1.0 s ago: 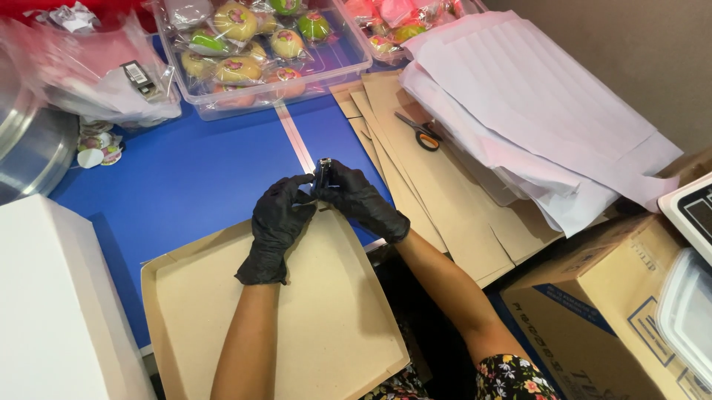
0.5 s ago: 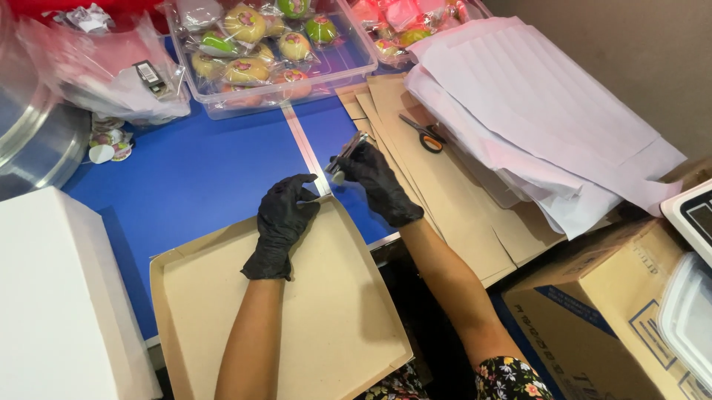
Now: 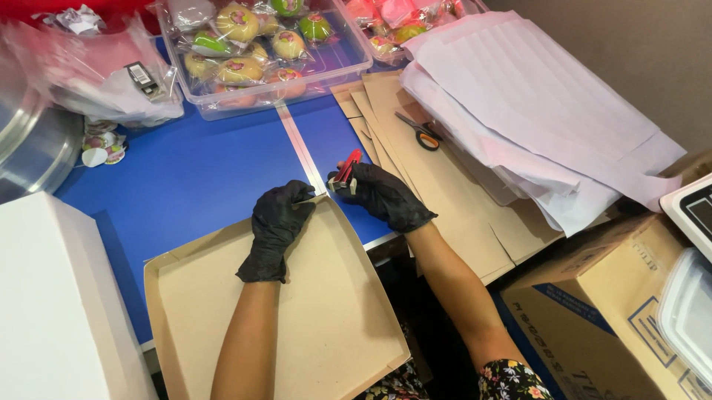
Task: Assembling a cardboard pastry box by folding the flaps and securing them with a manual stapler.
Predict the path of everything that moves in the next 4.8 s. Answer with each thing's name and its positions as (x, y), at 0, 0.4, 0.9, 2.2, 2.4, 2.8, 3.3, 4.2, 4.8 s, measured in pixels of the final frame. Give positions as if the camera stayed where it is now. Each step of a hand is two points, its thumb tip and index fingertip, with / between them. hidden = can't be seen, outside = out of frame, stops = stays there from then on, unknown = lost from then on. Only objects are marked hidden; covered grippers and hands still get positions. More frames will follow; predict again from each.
small red and metal stapler: (347, 171) (347, 170) (326, 171) (340, 158) (324, 174) (314, 181) (312, 181) (310, 183) (318, 184)
left hand: (312, 206)/(311, 190) (312, 205)/(309, 193) (314, 205)/(306, 196) (305, 201)/(298, 188) (305, 199)/(296, 189) (308, 199)/(299, 187) (303, 201)/(296, 186) (312, 209)/(302, 180) (318, 198)/(307, 184)
right hand: (347, 167)/(339, 164) (348, 173)/(340, 161) (316, 187)/(316, 162) (325, 172)/(331, 147) (310, 188)/(313, 161) (313, 191)/(309, 170) (312, 189)/(306, 173) (312, 190)/(306, 174) (306, 192)/(304, 182)

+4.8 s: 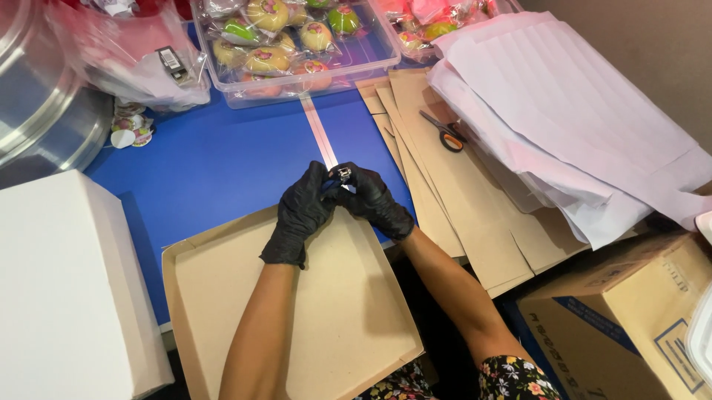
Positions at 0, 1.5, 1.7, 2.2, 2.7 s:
shallow brown cardboard box tray: (294, 309) (284, 288) (280, 284) (290, 278) (335, 257)
small red and metal stapler: (339, 179) (409, 132) (408, 141) stops
left hand: (337, 192)/(326, 178) (300, 176)/(305, 147) (299, 173)/(304, 145) (275, 170)/(262, 153) (243, 187)/(242, 181)
right hand: (326, 186)/(325, 175) (397, 139)/(412, 129) (348, 155)/(348, 141) (292, 165)/(291, 160) (280, 167)/(278, 173)

